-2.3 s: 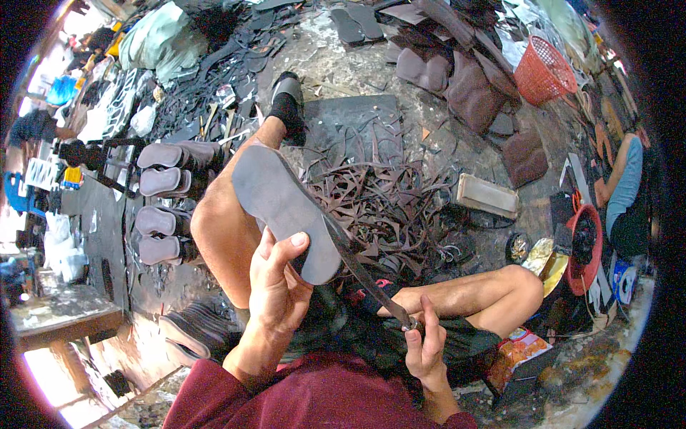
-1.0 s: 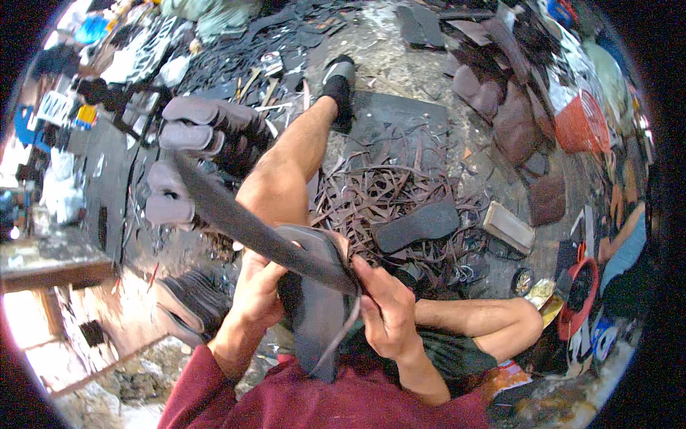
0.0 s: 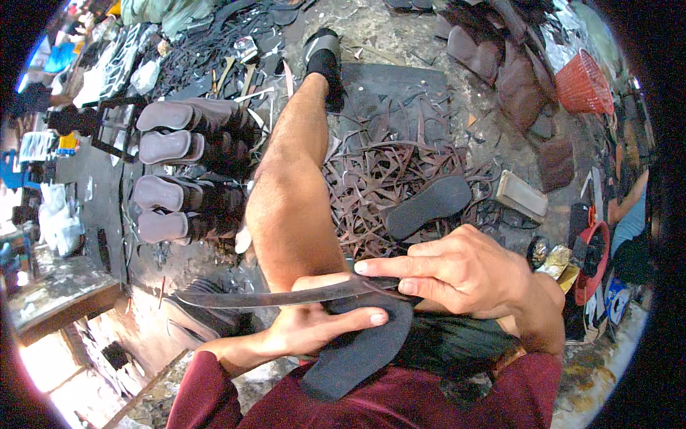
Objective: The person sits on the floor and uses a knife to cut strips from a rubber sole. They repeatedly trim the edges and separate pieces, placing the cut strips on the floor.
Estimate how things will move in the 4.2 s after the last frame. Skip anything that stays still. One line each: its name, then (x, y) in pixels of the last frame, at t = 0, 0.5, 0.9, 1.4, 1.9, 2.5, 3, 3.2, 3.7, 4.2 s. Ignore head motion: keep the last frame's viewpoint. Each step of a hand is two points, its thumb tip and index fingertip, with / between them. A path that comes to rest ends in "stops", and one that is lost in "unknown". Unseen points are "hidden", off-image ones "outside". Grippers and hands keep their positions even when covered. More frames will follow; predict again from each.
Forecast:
long curved knife: (311, 295) (466, 198) (416, 272) (521, 168) (542, 105) (493, 170) (462, 153) (471, 155) (509, 166) (504, 242)
gray and brown rubber sole: (359, 341) (384, 232) (360, 246) (363, 315) (418, 198) (189, 334) stops
gray rubber sole with white mark: (428, 207) (428, 207) (428, 207) (428, 207) (428, 207) (428, 207) (428, 207) (428, 207) (402, 181) (365, 235)
left hand: (380, 317)/(384, 294) (396, 261)/(369, 207) (380, 268)/(363, 228) (378, 298)/(380, 294) (407, 288)/(324, 220) (206, 334)/(195, 338) (334, 258)/(318, 243) (439, 241)/(438, 215) (427, 181)/(415, 159) (367, 199)/(344, 142)
right hand: (410, 289)/(376, 263) (474, 314)/(478, 275) (465, 321)/(471, 287) (481, 252)/(475, 216) (463, 168)/(461, 157) (473, 173)/(475, 174) (449, 193)/(457, 190) (456, 195)/(465, 193) (464, 207)/(469, 207) (495, 271)/(505, 244)

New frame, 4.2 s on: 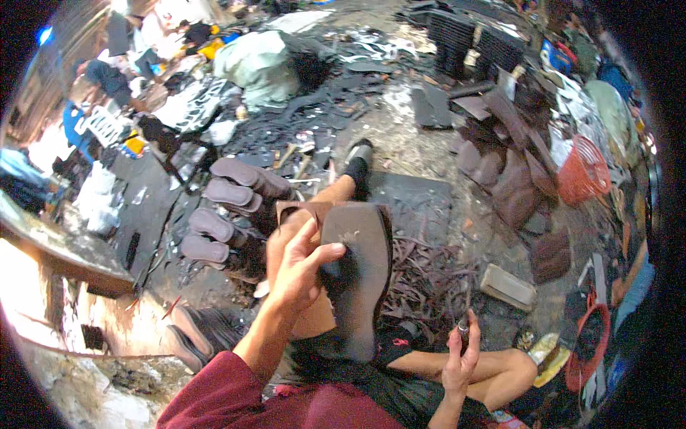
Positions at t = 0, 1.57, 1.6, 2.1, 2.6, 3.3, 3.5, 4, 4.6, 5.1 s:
long curved knife: (467, 311) (300, 279) (297, 280) (407, 223) (392, 320) (312, 254) (340, 314) (336, 297) (315, 290) (439, 215)
gray rubber sole with white mark: (348, 279) (316, 339) (318, 341) (336, 236) (346, 275) (333, 331) (316, 340) (319, 338) (326, 350) (382, 238)
left hand: (347, 245)/(344, 217) (314, 314)/(320, 306) (317, 317)/(324, 307) (348, 262)/(346, 246) (360, 292)/(352, 278) (317, 312)/(326, 288) (308, 279)/(324, 275) (323, 299)/(334, 292) (350, 318)/(355, 314) (405, 248)/(406, 238)
right hand: (456, 333)/(469, 314) (368, 287)/(349, 270) (366, 286)/(348, 270) (423, 320)/(427, 288) (418, 371)/(421, 351) (355, 306)/(356, 281) (367, 353)/(369, 331) (393, 329)/(385, 303) (379, 296)/(364, 283) (446, 315)/(459, 287)

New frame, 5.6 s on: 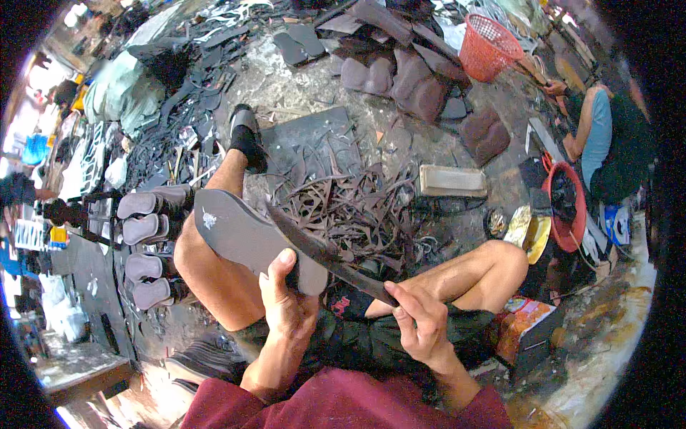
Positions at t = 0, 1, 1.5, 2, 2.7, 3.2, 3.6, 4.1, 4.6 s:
long curved knife: (341, 268) (280, 249) (442, 148) (549, 121) (452, 71) outside (382, 9) (423, 61) (454, 90)
gray rubber sole with white mark: (257, 240) (254, 265) (152, 321) (190, 383) hidden hidden hidden hidden hidden
bunch of brown rubber sheets: (370, 21) (370, 21) (370, 21) (370, 21) (370, 21) (375, 21) (369, 41) (337, 123) (337, 123)
brown sheet with two dark soles: hidden hidden hidden hidden hidden hidden hidden (408, 20) (410, 44)
left hand: (282, 253)/(296, 240) (302, 299)/(298, 286) (195, 335)/(164, 336) (200, 367)/(185, 376) (319, 65)/(315, 64) (346, 28)/(355, 38) (351, 52)/(349, 57) (240, 133)/(221, 132) (423, 64)/(390, 59)
right hand: (396, 306)/(389, 283) (329, 281)/(318, 257) (452, 202)/(444, 209) (549, 184)/(529, 184) (436, 95)/(439, 95) (395, 17)/(401, 16) (388, 24)/(390, 32) (418, 67)/(420, 69) (469, 113)/(476, 112)

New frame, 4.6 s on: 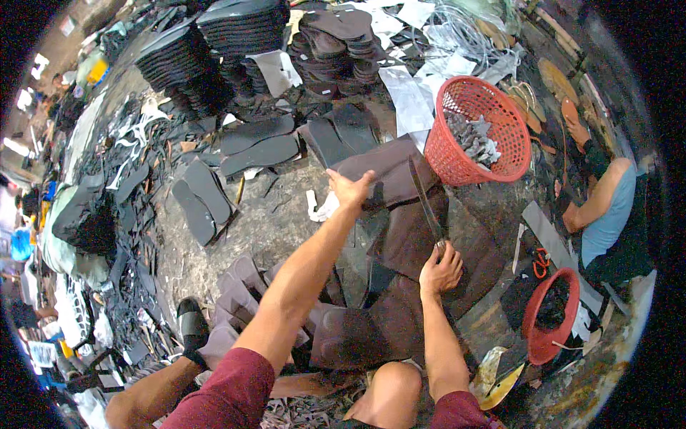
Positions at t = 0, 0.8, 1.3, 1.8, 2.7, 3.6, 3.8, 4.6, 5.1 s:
long curved knife: (429, 214) (424, 184) (335, 112) (394, 187) outside outside outside (230, 427) outside
brown sheet with two dark soles: (359, 156) (272, 328) stops
brown sheet with two dark soles: (257, 146) (257, 146) (265, 149) (279, 220) (312, 368) stops
dark gray rubber sole: (193, 211) (193, 211) (193, 211) (173, 212) outside outside outside outside outside
dark gray rubber sole with white numbers: (210, 192) (210, 192) (210, 192) (198, 207) outside outside outside outside hidden
left hand: (383, 178)/(337, 175) (185, 255)/(175, 247) (253, 213)/(223, 203) (191, 216)/(191, 216) outside outside outside outside outside
right hand: (447, 252)/(458, 246) (420, 210)/(429, 199) (319, 146)/(327, 137) (363, 239)/(374, 216) outside outside outside outside outside

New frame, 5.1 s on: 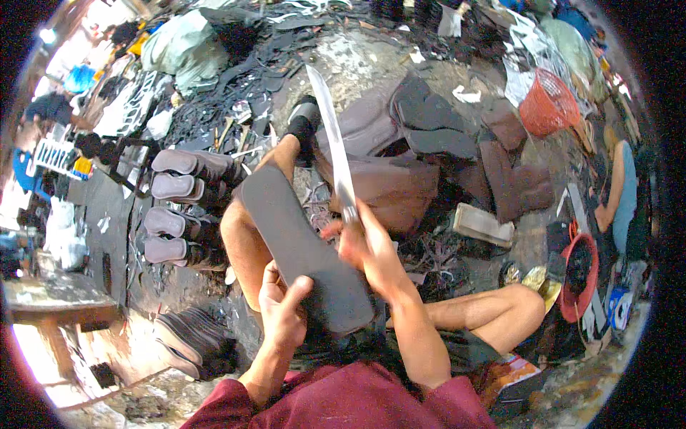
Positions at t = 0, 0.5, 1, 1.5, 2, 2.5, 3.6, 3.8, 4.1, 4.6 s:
long curved knife: (339, 166) (344, 286) (316, 281) (299, 256) (404, 226) (358, 278) (357, 306) (335, 293) (282, 274) (358, 189)
dark gray rubber sole: (303, 252) (281, 323) (289, 322) (319, 320) (320, 205) (310, 230) (305, 326) (312, 333) (318, 343) (300, 279)
left hand: (311, 282)/(295, 260) (270, 258)/(285, 252) (293, 281)/(302, 270) (286, 290)/(317, 279) (335, 220)/(328, 199) (328, 267)/(332, 247) (266, 271)/(283, 268) (286, 281)/(296, 274) (306, 291)/(313, 279) (299, 263)/(314, 238)
right hand: (338, 242)/(347, 192) (386, 319)/(381, 299) (373, 297)/(359, 275) (355, 259)/(331, 242) (420, 312)/(421, 285) (404, 322)/(402, 299) (397, 330)/(386, 309) (408, 310)/(384, 287) (368, 280)/(331, 254) (406, 275)/(406, 230)

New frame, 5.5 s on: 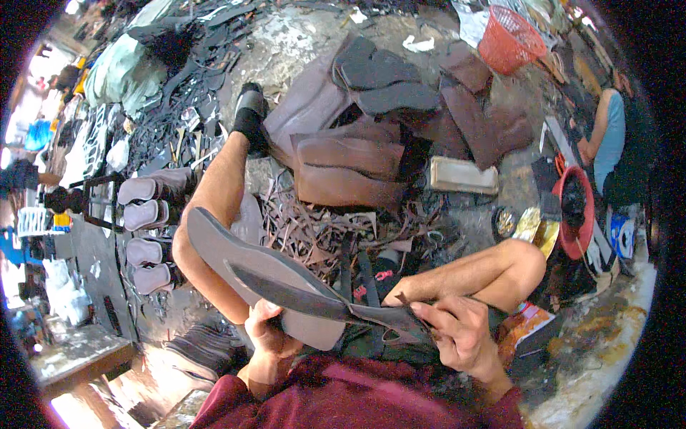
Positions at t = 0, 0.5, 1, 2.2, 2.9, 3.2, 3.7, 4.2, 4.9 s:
long curved knife: (338, 309) (275, 277) (421, 143) (407, 141) (426, 180) (348, 242) (307, 265) (234, 251) (307, 107)
dark gray rubber sole: (266, 281) (259, 268) (342, 245) (193, 379) stops
dark gray rubber sole with white numbers: hidden hidden hidden hidden (315, 212) (253, 310) (269, 317) (262, 319) (243, 205)
left hand: (270, 303)/(286, 264) (286, 315)/(276, 279) (265, 253)/(230, 223) (183, 306)/(169, 301) (291, 204)/(283, 201) (208, 261)/(220, 240) (237, 274)/(252, 261) (252, 282)/(259, 271) (274, 223)/(276, 189)
right hand: (433, 327)/(418, 304) (359, 294)/(340, 268) (349, 231)/(366, 188) (391, 178)/(404, 172) (428, 239)/(441, 209) (400, 277)/(390, 255) (356, 298)/(341, 273) (320, 246)/(283, 229) (380, 250)/(386, 202)

